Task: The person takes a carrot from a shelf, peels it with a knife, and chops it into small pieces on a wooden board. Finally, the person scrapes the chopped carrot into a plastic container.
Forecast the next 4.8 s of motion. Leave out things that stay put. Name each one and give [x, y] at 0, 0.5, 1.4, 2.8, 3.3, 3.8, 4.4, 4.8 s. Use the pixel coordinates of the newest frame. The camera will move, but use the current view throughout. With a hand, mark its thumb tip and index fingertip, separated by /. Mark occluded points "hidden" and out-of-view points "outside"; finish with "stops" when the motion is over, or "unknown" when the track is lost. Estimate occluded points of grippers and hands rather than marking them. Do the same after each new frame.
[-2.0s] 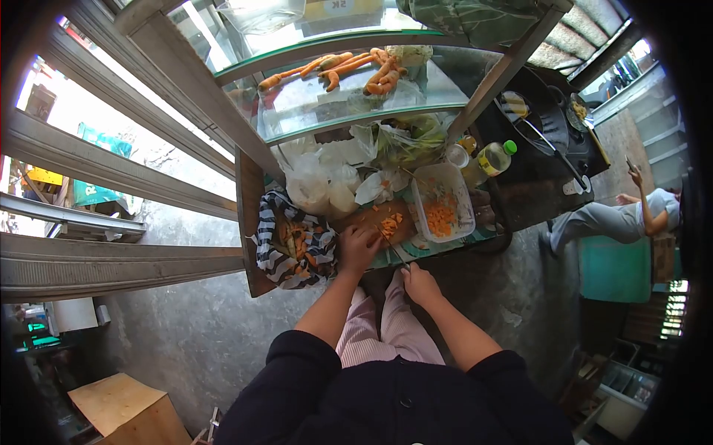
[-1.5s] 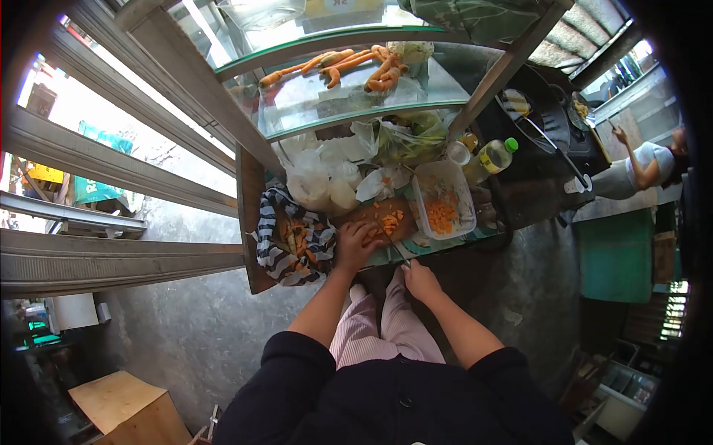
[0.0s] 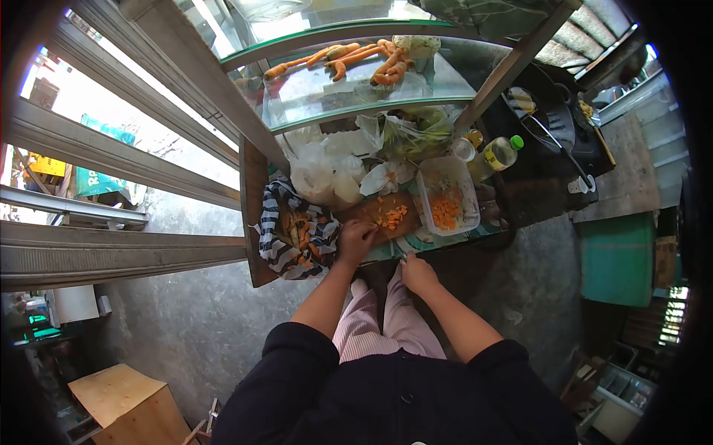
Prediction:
kitchen knife: [397, 245] [397, 251] [399, 251] [401, 250] [401, 253] [402, 254] [399, 257] [399, 259]

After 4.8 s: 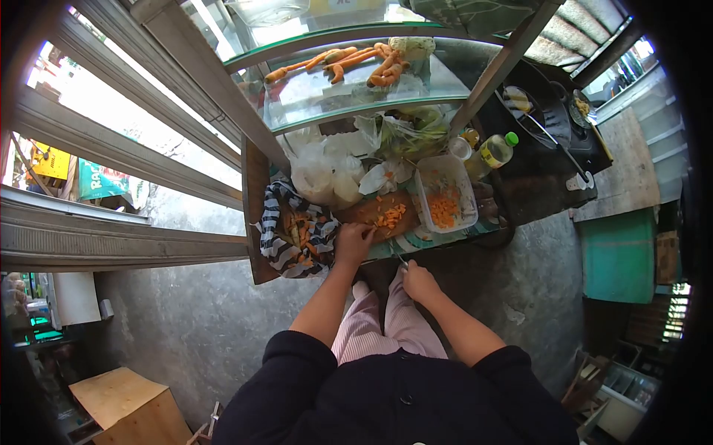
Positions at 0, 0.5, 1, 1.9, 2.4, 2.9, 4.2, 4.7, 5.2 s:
kitchen knife: [399, 257] [398, 260] [398, 264] [413, 235] [403, 241] [404, 242] [411, 231] [411, 241] [421, 231]
left hand: [373, 232]/[370, 229] [371, 233]/[368, 231] [369, 235]/[366, 234] [382, 205]/[378, 201] [385, 213]/[381, 207] [384, 212]/[381, 208] [394, 214]/[389, 207] [392, 220]/[389, 215] [386, 231]/[370, 206]
right hand: [404, 271]/[411, 270] [404, 273]/[410, 272] [403, 276]/[409, 276] [417, 248]/[423, 250] [413, 251]/[419, 252] [414, 250]/[420, 248] [421, 248]/[425, 245] [419, 252]/[426, 252] [424, 244]/[429, 247]

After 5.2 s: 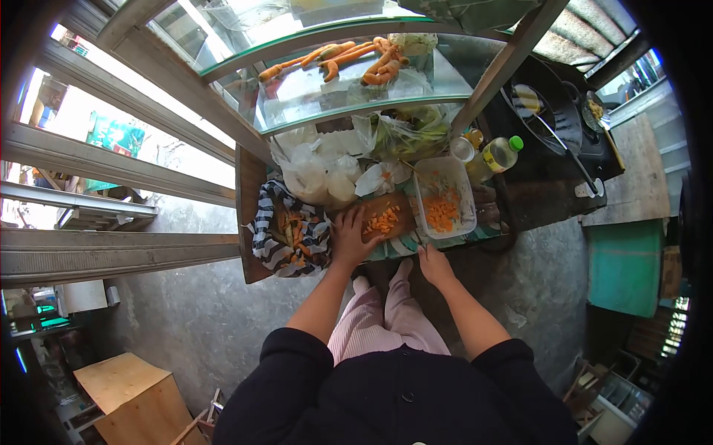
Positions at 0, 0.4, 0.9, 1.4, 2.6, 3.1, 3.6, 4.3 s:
kitchen knife: [417, 235] [416, 238] [434, 245] [443, 247] [432, 262] [412, 278] [442, 260] [391, 230]
wooden cutting board: [375, 219] [376, 219] [373, 222] [372, 225] [431, 226] [394, 234] [373, 244] [376, 228]
chopped carrot pieces: [383, 220] [385, 221] [383, 223] [381, 221] [446, 223] stops
left hand: [379, 234]/[364, 209] [381, 225]/[369, 201] [360, 254]/[351, 210] [357, 262]/[351, 217] [404, 257]/[411, 206] [375, 267]/[370, 218] [354, 276]/[340, 229] [365, 272]/[364, 252]
right hand: [419, 248]/[424, 251] [419, 253]/[424, 255] [443, 270]/[447, 273] [449, 270]/[451, 273] [441, 277]/[442, 273] [430, 291]/[431, 284] [448, 280]/[446, 277] [381, 262]/[392, 247]

